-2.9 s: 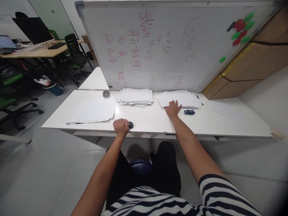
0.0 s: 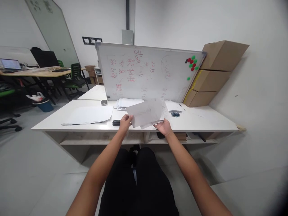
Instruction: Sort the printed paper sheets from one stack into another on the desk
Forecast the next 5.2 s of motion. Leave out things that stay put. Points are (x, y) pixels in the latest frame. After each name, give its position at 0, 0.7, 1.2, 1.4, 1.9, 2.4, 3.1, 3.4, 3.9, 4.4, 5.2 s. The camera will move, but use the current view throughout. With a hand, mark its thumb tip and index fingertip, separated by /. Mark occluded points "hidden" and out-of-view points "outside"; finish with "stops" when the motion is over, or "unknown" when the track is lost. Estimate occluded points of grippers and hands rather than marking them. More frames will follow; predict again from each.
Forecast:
black stapler: (117, 123) (117, 123) (117, 123) (117, 123) (117, 123) (121, 123) (122, 122) (122, 122) (125, 123) stops
white sheets with faint print: (145, 113) (145, 114) (148, 116) (148, 115) (148, 114) (147, 120) (140, 124) (136, 128) (135, 128) (135, 127) (141, 115)
left hand: (133, 116)/(132, 116) (135, 115)/(133, 114) (140, 119)/(138, 118) (140, 119)/(139, 118) (139, 120)/(138, 119) (126, 124)/(124, 119) (126, 123)/(123, 121) (126, 123)/(123, 121) (123, 119)/(123, 123) stops
right hand: (160, 118)/(157, 114) (160, 115)/(157, 113) (154, 119)/(155, 117) (156, 118)/(155, 117) (156, 118)/(155, 117) (157, 119)/(158, 119) (152, 127)/(152, 128) (147, 130)/(146, 131) (146, 131)/(145, 131) (147, 130)/(145, 131) (153, 118)/(155, 120)

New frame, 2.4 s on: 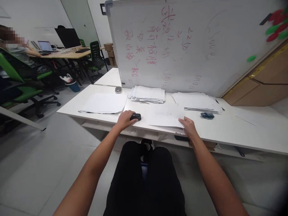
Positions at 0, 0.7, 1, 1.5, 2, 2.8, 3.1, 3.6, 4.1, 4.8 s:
white sheets with faint print: (164, 119) (149, 128) (144, 132) (144, 133) (147, 133) (149, 115) (143, 97) (143, 90) (144, 93) (144, 94)
left hand: (139, 120)/(137, 114) (138, 118)/(135, 115) (138, 119)/(135, 115) (136, 113)/(136, 117) stops
right hand: (178, 119)/(179, 119) (170, 130)/(169, 130) (163, 133)/(162, 132) (161, 134)/(160, 132) (162, 134)/(160, 133) (174, 119)/(175, 121) (161, 96)/(160, 95) (160, 92)/(161, 92) (150, 101)/(151, 98) (155, 102)/(156, 96)

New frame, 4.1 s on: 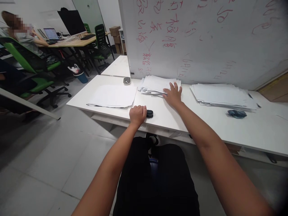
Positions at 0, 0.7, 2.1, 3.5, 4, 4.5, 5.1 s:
black stapler: (148, 113) (148, 113) (152, 113) (148, 124) stops
sheets with dense printed text: (220, 94) (220, 94) (223, 94) (195, 113) (186, 111) (191, 114) (189, 131)
left hand: (144, 107)/(143, 112) (145, 107)/(143, 112) (144, 107)/(142, 113) (155, 116)/(152, 104) (161, 110)/(158, 105) (172, 112)/(167, 107) (158, 114)/(156, 107)
right hand: (163, 94)/(164, 90) (168, 95)/(170, 88) (202, 101)/(205, 97) (209, 124)/(198, 114) (218, 122)/(215, 105) (199, 116)/(197, 113) (201, 131)/(199, 126)

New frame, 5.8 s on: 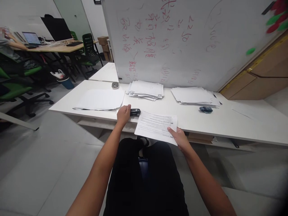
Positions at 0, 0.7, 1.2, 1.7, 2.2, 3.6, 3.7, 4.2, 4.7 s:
sheets with dense printed text: (157, 127) (158, 129) (156, 129) (152, 128) (152, 129) (144, 89) stops
right hand: (167, 127)/(167, 125) (169, 127)/(168, 125) (167, 128)/(166, 127) (164, 128)/(162, 126) (162, 129)/(161, 127) (155, 87)/(159, 81) (158, 88)/(163, 81) (181, 100)/(187, 97) (180, 101)/(183, 99)

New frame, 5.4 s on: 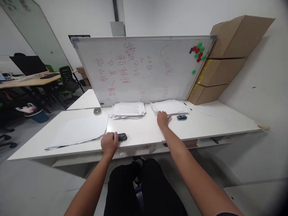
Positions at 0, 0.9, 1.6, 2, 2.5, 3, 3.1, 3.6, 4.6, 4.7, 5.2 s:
white sheets with printed title page: (168, 107) (153, 146) (158, 145) (154, 132) (151, 129) (156, 131) (155, 135) (144, 147) (137, 150) stops
left hand: (115, 133)/(115, 137) (139, 158)/(137, 151) (141, 151)/(140, 155) (139, 135)/(137, 132) (135, 136)/(134, 133) (129, 136)/(127, 132) (124, 134)/(123, 131) (120, 131)/(118, 138) stops
right hand: (159, 113)/(158, 113) (166, 153)/(164, 150) (175, 143)/(175, 141) (161, 133)/(162, 132) (160, 132)/(159, 128) (164, 137)/(164, 136) (164, 140)/(163, 140) (154, 150)/(154, 151) (147, 152)/(147, 153) stops

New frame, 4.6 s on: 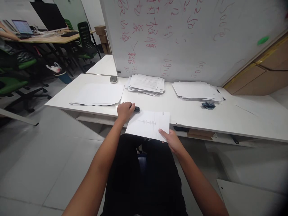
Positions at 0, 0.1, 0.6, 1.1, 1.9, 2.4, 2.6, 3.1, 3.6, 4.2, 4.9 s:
white sheets with printed title page: (149, 124) (149, 124) (148, 124) (145, 123) (146, 123) (154, 128) (156, 130) (170, 120) (144, 78) (147, 79) (147, 79)
white paper sheets: (197, 91) (197, 91) (197, 91) (197, 91) (197, 91) (197, 91) (197, 91) (197, 91) (197, 91) (197, 91) (184, 86)
right hand: (158, 129)/(158, 130) (158, 129)/(158, 131) (157, 129)/(157, 131) (155, 127)/(154, 129) (154, 128)/(154, 129) (164, 132)/(163, 133) (169, 137)/(168, 137) (180, 132)/(177, 129) (155, 82)/(158, 78) (184, 95)/(188, 93) (190, 94)/(189, 92)

